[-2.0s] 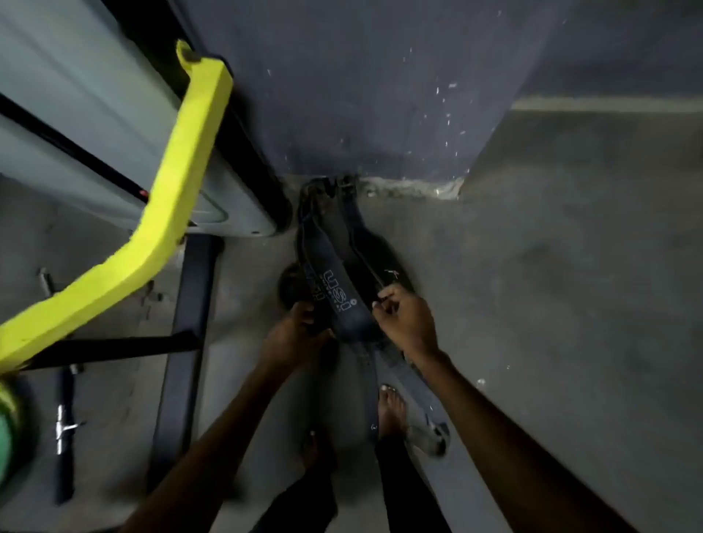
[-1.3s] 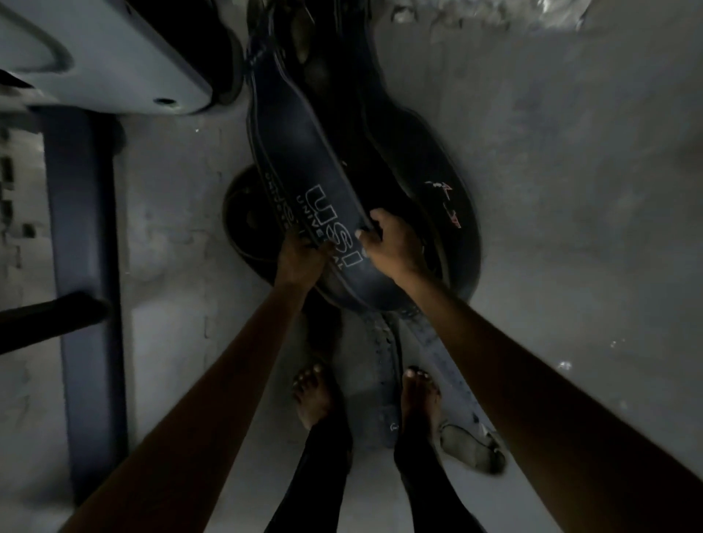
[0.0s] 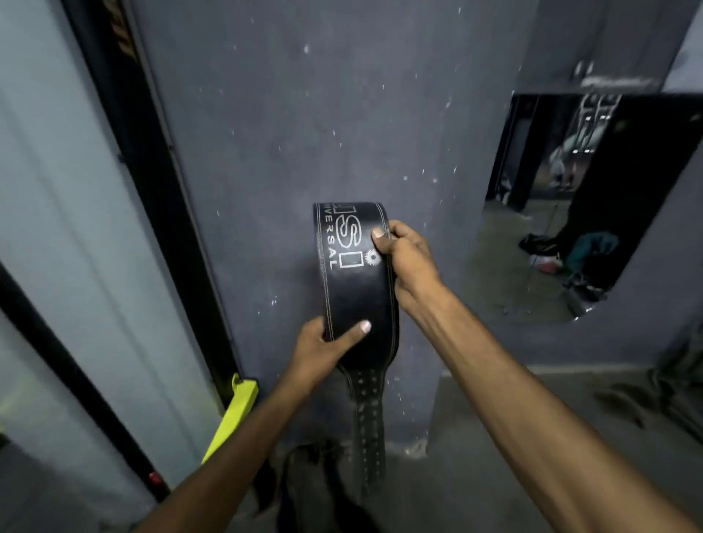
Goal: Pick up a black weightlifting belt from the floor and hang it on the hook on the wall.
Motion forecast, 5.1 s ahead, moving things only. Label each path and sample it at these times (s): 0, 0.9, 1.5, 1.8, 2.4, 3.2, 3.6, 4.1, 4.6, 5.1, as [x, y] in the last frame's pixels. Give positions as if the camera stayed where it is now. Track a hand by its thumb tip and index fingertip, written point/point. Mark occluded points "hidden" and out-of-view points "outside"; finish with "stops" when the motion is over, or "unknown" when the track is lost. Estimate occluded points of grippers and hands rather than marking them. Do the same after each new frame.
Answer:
black USI weightlifting belt: [351, 236] outside outside [403, 54] [457, 231] [430, 270] [369, 245] [333, 219] [367, 181] [412, 136]
left hand: [364, 330]/[359, 318] outside outside unknown
right hand: [369, 238]/[367, 231] [441, 66]/[437, 33] outside outside outside outside outside outside outside outside

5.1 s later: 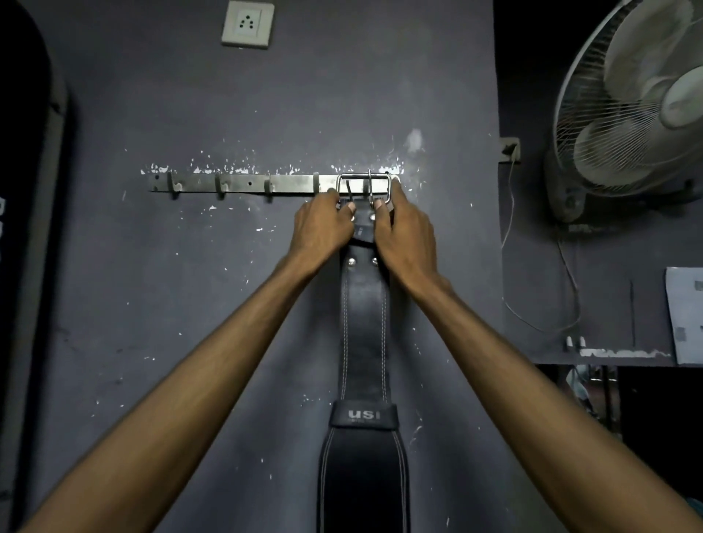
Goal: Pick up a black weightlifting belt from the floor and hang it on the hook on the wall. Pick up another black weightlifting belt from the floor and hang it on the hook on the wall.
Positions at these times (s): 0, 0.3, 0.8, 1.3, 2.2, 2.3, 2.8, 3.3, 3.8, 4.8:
black USI weightlifting belt: [364, 495] [379, 464] [341, 531] hidden hidden hidden hidden hidden hidden hidden
left hand: [349, 202]/[341, 215] [357, 199]/[347, 211] [346, 230]/[337, 231] [262, 401]/[271, 375] unknown
right hand: [384, 201]/[394, 175] [388, 197]/[395, 178] [378, 216]/[394, 203] [313, 372]/[334, 342] unknown

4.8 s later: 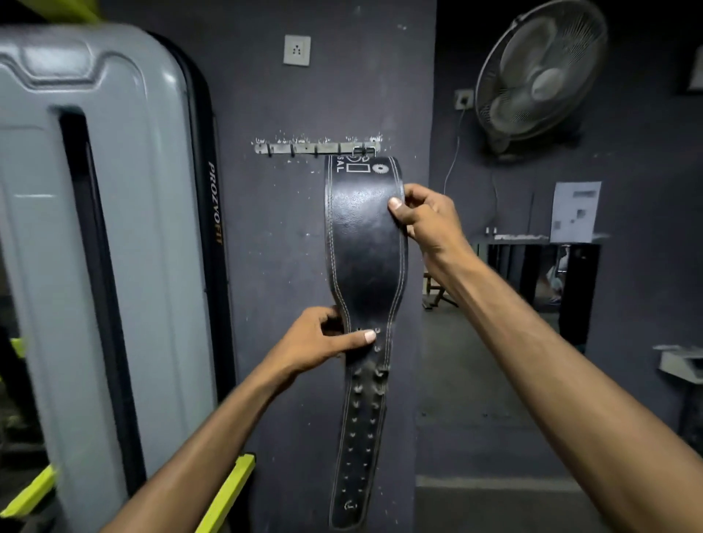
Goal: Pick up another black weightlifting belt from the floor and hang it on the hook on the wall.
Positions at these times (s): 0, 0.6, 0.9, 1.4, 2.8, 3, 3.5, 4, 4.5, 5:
black USI weightlifting belt: [364, 187] [364, 172] [352, 178] [329, 226] [346, 406] [357, 419] [374, 425] [386, 421] [352, 371] [327, 332]
left hand: [373, 334]/[367, 333] [365, 151]/[355, 169] [346, 175]/[343, 174] [307, 159]/[323, 183] [334, 200]/[340, 225] [342, 185]/[349, 197] [356, 214]/[362, 233] [358, 203]/[365, 222] [334, 205]/[330, 199] [325, 185]/[326, 187]
right hand: [390, 207]/[383, 200] [384, 226]/[383, 213] [366, 201]/[371, 215] [347, 194]/[343, 189] [351, 215]/[348, 213] [355, 233]/[348, 220] [376, 208]/[379, 217] [386, 253]/[388, 251] [357, 213]/[364, 198] [342, 195]/[353, 180]

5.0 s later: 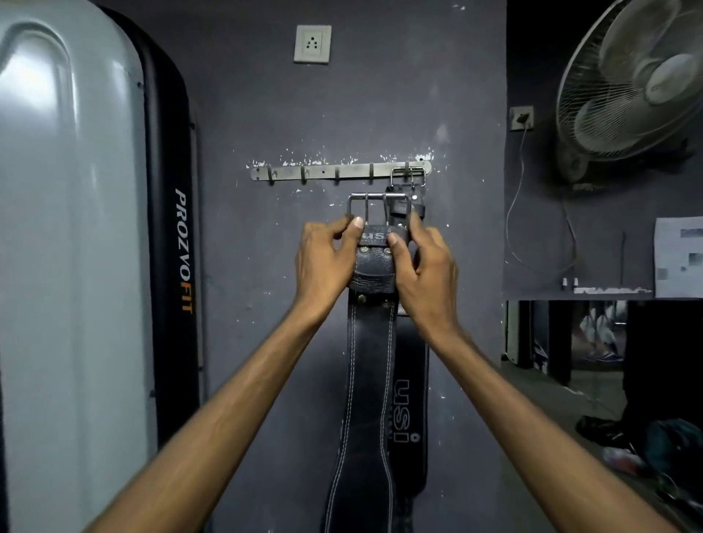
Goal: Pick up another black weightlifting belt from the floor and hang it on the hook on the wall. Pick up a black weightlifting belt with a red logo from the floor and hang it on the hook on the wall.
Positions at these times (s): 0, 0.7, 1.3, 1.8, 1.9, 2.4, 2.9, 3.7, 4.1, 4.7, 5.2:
black USI weightlifting belt: [360, 500] [389, 355] [373, 369] hidden hidden hidden hidden hidden hidden hidden hidden
left hand: [361, 215]/[360, 221] [362, 175]/[355, 175] [358, 191]/[353, 188] [344, 273]/[336, 254] [341, 302]/[335, 283] outside outside outside outside outside unknown
right hand: [394, 234]/[412, 208] [387, 178]/[400, 158] [380, 195]/[386, 191] [368, 264]/[373, 249] [367, 291]/[371, 276] outside outside outside outside outside unknown

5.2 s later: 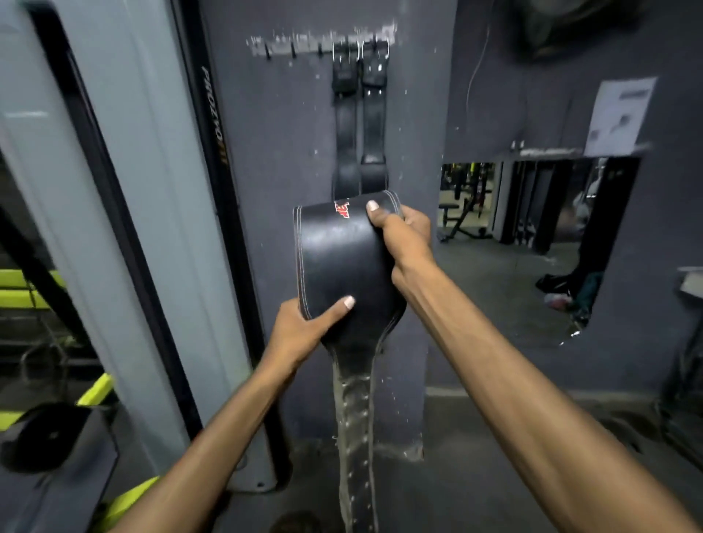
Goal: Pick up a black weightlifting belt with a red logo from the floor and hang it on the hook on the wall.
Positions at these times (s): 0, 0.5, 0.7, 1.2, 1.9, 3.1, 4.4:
black weightlifting belt with red logo: [346, 225] [317, 111] [304, 92] [271, 69] [290, 181] [313, 369] [343, 315]
left hand: [350, 305]/[347, 301] [175, 77]/[203, 179] [205, 12]/[232, 55] outside/[160, 23] [168, 22]/[195, 50] [239, 133]/[238, 126] [307, 130]/[311, 157]
right hand: [363, 208]/[365, 221] [327, 51]/[358, 79] [274, 48]/[300, 77] [216, 64]/[234, 108] [268, 82]/[260, 69] [279, 75]/[282, 82] [324, 136]/[329, 126]

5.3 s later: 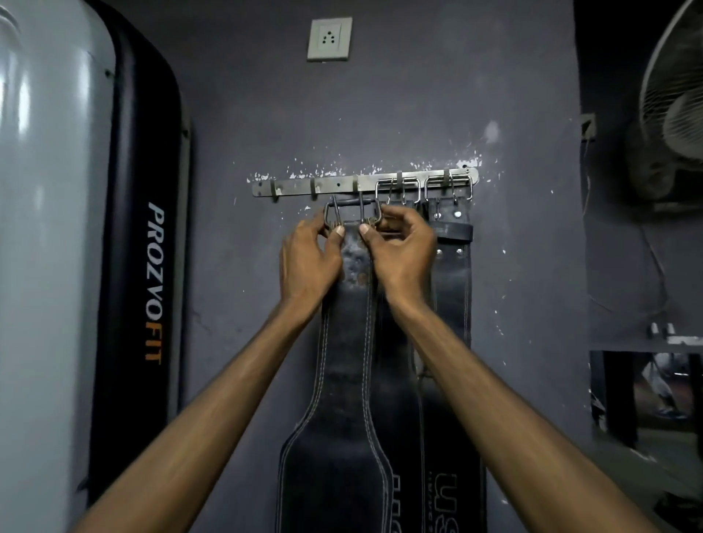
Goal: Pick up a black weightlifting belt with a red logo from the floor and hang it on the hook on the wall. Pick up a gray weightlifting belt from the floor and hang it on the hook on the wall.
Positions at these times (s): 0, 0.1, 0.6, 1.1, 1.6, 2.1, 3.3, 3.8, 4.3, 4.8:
black weightlifting belt with red logo: [335, 495] [338, 470] [338, 445] [344, 488] stops
left hand: [337, 226]/[336, 226] [340, 212]/[337, 221] [340, 203]/[332, 206] [339, 251]/[327, 224] [297, 407]/[291, 360] outside unknown
right hand: [363, 228]/[382, 210] [361, 209]/[377, 195] [362, 199]/[371, 190] [352, 235]/[354, 214] [331, 377]/[332, 349] outside unknown

